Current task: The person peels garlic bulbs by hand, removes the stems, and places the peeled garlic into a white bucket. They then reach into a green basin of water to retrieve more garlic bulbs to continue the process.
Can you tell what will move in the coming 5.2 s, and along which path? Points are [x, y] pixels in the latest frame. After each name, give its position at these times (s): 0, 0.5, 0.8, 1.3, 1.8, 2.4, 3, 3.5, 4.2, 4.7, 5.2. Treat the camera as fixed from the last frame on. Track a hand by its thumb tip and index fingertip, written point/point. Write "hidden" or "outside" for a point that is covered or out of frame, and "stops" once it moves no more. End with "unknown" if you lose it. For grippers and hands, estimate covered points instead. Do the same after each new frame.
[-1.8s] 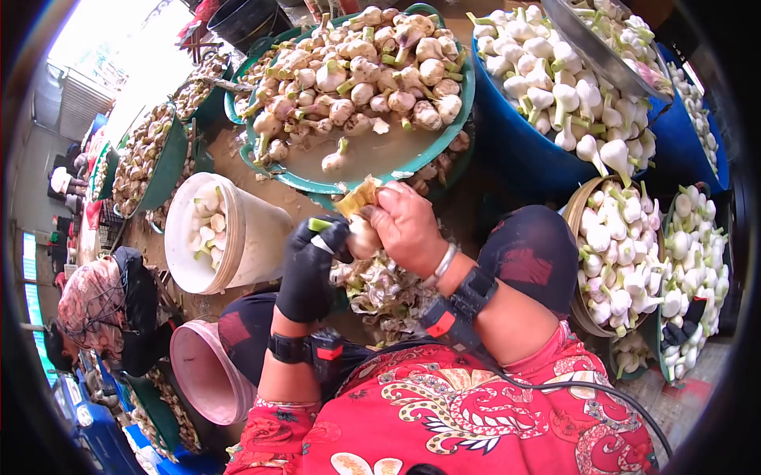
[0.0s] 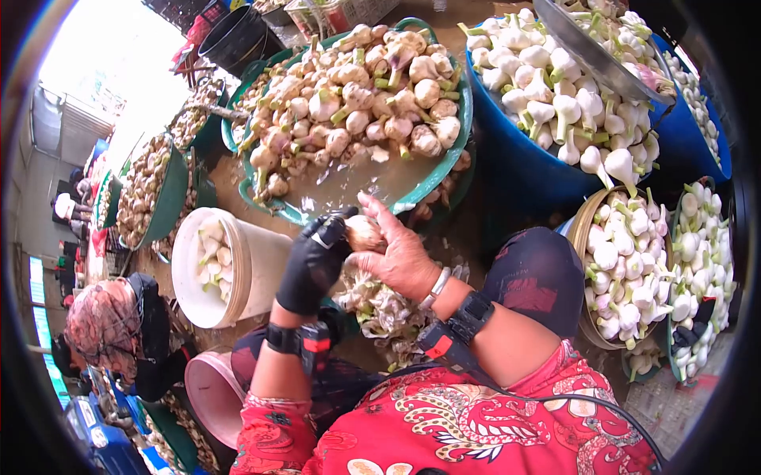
garlic bulb: [364, 233] [370, 249] [374, 246] [370, 291] [370, 295] [306, 259] hidden hidden hidden hidden hidden
garlic bulb: [277, 185] [277, 185] [277, 185] [277, 185] [277, 185] [277, 185] [272, 185] [309, 198] [362, 257] [367, 286] [378, 298]
left hand: [349, 238]/[356, 218] [344, 243]/[356, 236] [335, 247]/[350, 241] [346, 279]/[351, 261] [352, 301]/[353, 273] [310, 278]/[304, 262] [271, 205]/[260, 193] [297, 201]/[298, 192] [328, 261]/[340, 253] [340, 283]/[346, 280] [354, 307]/[353, 286]
right hand: [349, 260]/[363, 200] [363, 261]/[362, 225] [375, 244]/[366, 224] [373, 264]/[357, 289] [368, 261]/[362, 269] [383, 277]/[368, 267] [374, 260]/[368, 254] [365, 256]/[364, 235] [359, 275]/[360, 238] [371, 277]/[359, 268] [383, 275]/[366, 286]

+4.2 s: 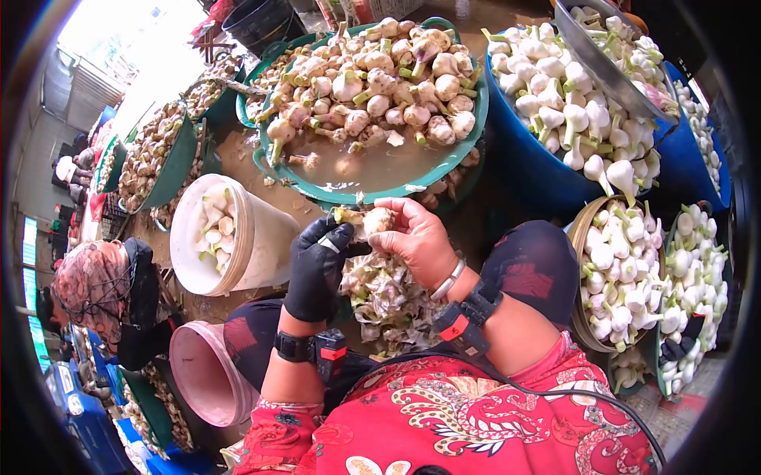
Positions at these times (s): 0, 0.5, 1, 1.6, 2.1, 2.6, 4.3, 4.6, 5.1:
garlic bulb: [378, 222] [379, 249] [388, 263] [334, 236] [367, 236] [388, 232] hidden hidden hidden
garlic bulb: [346, 166] [346, 166] [346, 166] [346, 166] [346, 166] [346, 166] [346, 166] [346, 166] [383, 206]
left hand: [343, 224]/[355, 218] [352, 247]/[357, 245] [362, 274]/[364, 251] [337, 247]/[320, 230] [335, 240]/[339, 224] [389, 249]/[381, 239] [239, 232]/[241, 216] [348, 192]/[357, 164] [368, 203]/[376, 190]
right hand: [372, 240]/[376, 206] [385, 242]/[373, 234] [395, 242]/[376, 253] [401, 285]/[398, 278] [387, 249]/[391, 248] [402, 226]/[399, 233] [400, 240]/[406, 246] [407, 237]/[396, 229] [394, 224]/[387, 176]

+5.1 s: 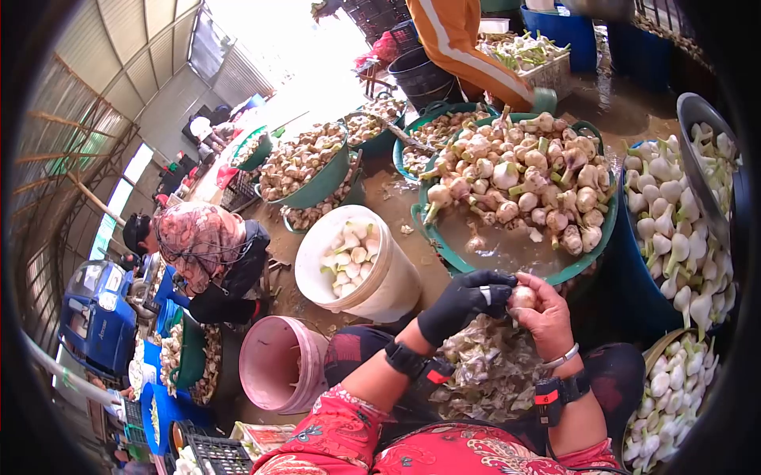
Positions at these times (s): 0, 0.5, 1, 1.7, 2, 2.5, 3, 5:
garlic bulb: [522, 299] [514, 312] [505, 338] [474, 295] [473, 303] hidden hidden hidden
garlic bulb: [477, 243] [477, 243] [477, 243] [477, 243] [477, 243] [480, 245] [483, 246] [506, 319]
left hand: [506, 290]/[513, 281] [497, 308]/[505, 297] [493, 321]/[502, 300] [470, 302]/[473, 286] [446, 296]/[453, 287] [473, 241]/[489, 229] [470, 250]/[468, 246] [474, 320]/[481, 305]
right hand: [518, 312]/[525, 273] [513, 318]/[518, 289] [517, 315]/[493, 329] [493, 358]/[488, 350] [500, 330]/[501, 330] [504, 324]/[504, 323] [505, 320]/[508, 308] [517, 309]/[503, 313]

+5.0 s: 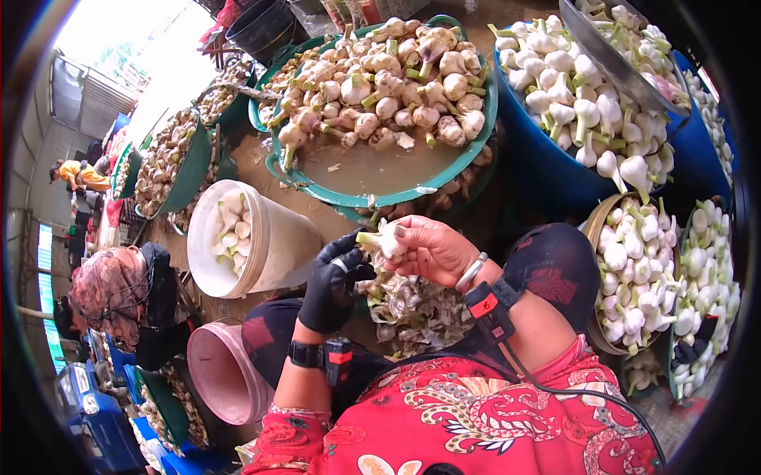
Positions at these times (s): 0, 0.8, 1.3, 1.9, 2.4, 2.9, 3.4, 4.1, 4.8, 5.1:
garlic bulb: [391, 241] [390, 244] [389, 250] [363, 236] [391, 233] [389, 238] [386, 251] [346, 236] [386, 237] [341, 236]
left hand: [360, 254]/[364, 234] [375, 255]/[369, 238] [367, 250]/[374, 234] [350, 243]/[350, 226] [364, 240]/[375, 222] [367, 248]/[375, 231] [365, 262]/[370, 239] [335, 246]/[346, 238] [367, 248]/[373, 221] [317, 254]/[317, 223]
right hand: [400, 225]/[388, 235] [386, 261]/[380, 241] [393, 232]/[390, 233] [388, 254]/[386, 234] [387, 253]/[384, 215] [384, 253]/[384, 227] [393, 242]/[384, 240] [403, 236]/[397, 240] [406, 227]/[406, 230] [403, 230]/[399, 230]

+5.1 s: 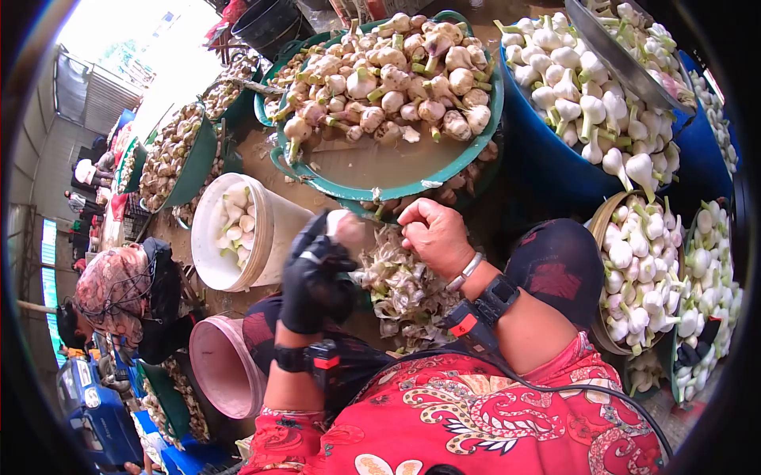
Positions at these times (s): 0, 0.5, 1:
left hand: [321, 246]/[322, 215] [351, 151]/[357, 122] [358, 133]/[359, 120]
right hand: [408, 223]/[404, 223] [410, 215]/[407, 217] [411, 210]/[409, 196]

